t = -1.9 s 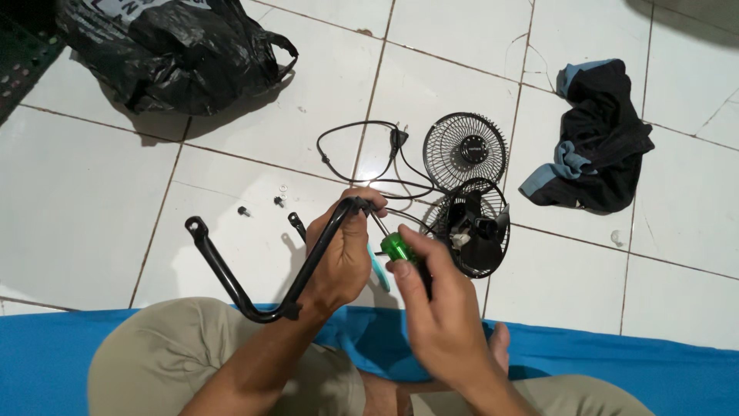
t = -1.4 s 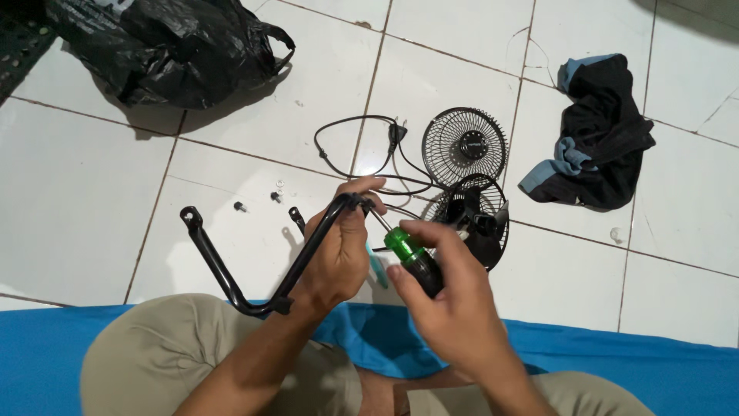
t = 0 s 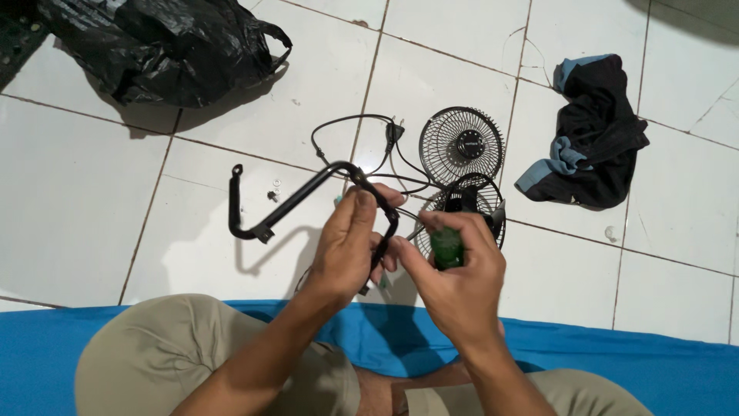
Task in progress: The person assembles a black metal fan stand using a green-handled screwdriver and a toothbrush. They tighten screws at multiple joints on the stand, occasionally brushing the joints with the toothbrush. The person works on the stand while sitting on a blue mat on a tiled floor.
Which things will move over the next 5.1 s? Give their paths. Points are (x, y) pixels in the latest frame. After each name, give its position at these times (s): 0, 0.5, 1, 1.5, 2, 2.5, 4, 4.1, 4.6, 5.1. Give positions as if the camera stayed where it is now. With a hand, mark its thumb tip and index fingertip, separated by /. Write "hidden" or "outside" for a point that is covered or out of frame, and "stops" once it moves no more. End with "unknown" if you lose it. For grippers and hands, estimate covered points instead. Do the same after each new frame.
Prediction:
black metal fan stand: (318, 181) (331, 200) (338, 197) (387, 285) (385, 281) (386, 286) (289, 197) (295, 208) (323, 251) (314, 245)
green-handled screwdriver: (446, 245) (434, 250) (433, 242) (448, 265) (443, 286) (448, 284) (398, 233) (398, 234) (401, 240) (411, 257)
left hand: (361, 193)/(392, 198) (380, 208)/(407, 213) (380, 207)/(400, 217) (405, 243)/(413, 220) (410, 258)/(423, 241) (411, 249)/(423, 235) (339, 191)/(366, 188) (346, 191)/(370, 184) (363, 202)/(373, 184) (365, 200)/(381, 190)
right hand: (403, 242)/(426, 218) (401, 237)/(414, 221) (401, 235)/(423, 209) (413, 245)/(435, 224) (421, 250)/(440, 236) (420, 251)/(438, 244) (398, 256)/(402, 224) (398, 257)/(405, 225) (398, 258)/(409, 231) (430, 239)/(398, 232)

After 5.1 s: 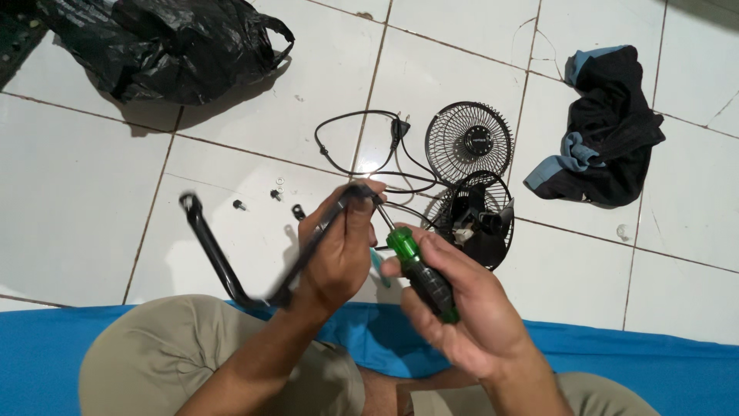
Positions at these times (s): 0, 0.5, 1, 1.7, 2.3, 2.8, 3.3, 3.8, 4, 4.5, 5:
black metal fan stand: (312, 245) (314, 183) (322, 193) (407, 214) (397, 318) (391, 275) (406, 282) (407, 298) (412, 283) (396, 233) (393, 212)
green-handled screwdriver: (411, 257) (432, 243) (426, 242) (476, 219) (451, 227) (493, 209) (501, 207) (508, 209) (503, 214) (442, 267) (443, 270)
left hand: (363, 199)/(380, 188) (362, 200)/(395, 203) (372, 206)/(402, 213) (410, 258)/(403, 284) (396, 303)/(366, 311) (268, 144)/(278, 149) (302, 166)/(324, 202) (306, 166)/(327, 206) (331, 176)/(331, 218) (350, 185)/(338, 222) (354, 222)/(340, 227)
right hand: (430, 239)/(398, 231) (395, 242)/(418, 214) (399, 231)/(416, 218) (437, 211)/(438, 215) (409, 239)/(417, 227) (451, 206)/(464, 176) (467, 203)/(471, 191) (476, 199)/(474, 199) (473, 192)/(477, 195) (393, 264)/(401, 233) (394, 270)/(400, 249)

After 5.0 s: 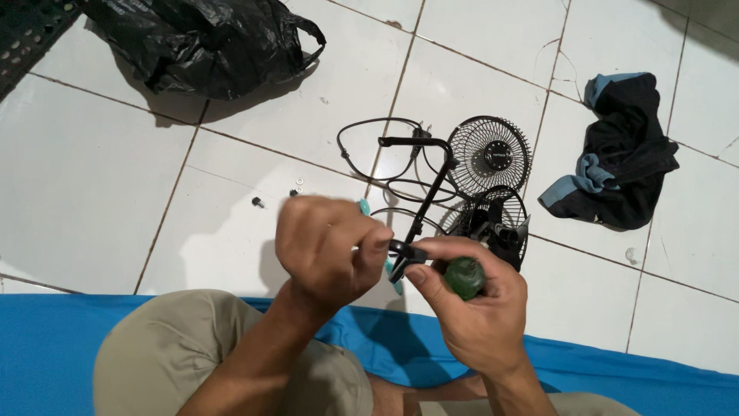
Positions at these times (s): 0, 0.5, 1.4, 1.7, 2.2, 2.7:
black metal fan stand: (420, 216) (441, 223) (343, 166) (346, 173) (346, 184) (369, 193)
green-handled screwdriver: (464, 276) (504, 256) (408, 237) (399, 234) (407, 230) (421, 234)
left hand: (386, 223)/(371, 227) (380, 214)/(348, 176) (309, 149)/(329, 136) (311, 150)/(337, 148) (303, 144)/(331, 148) (334, 156)/(362, 174)
right hand: (415, 273)/(422, 253) (452, 246)/(463, 231) (401, 244)/(415, 220) (392, 243)/(404, 223) (409, 233)/(418, 210) (419, 259)/(428, 214)

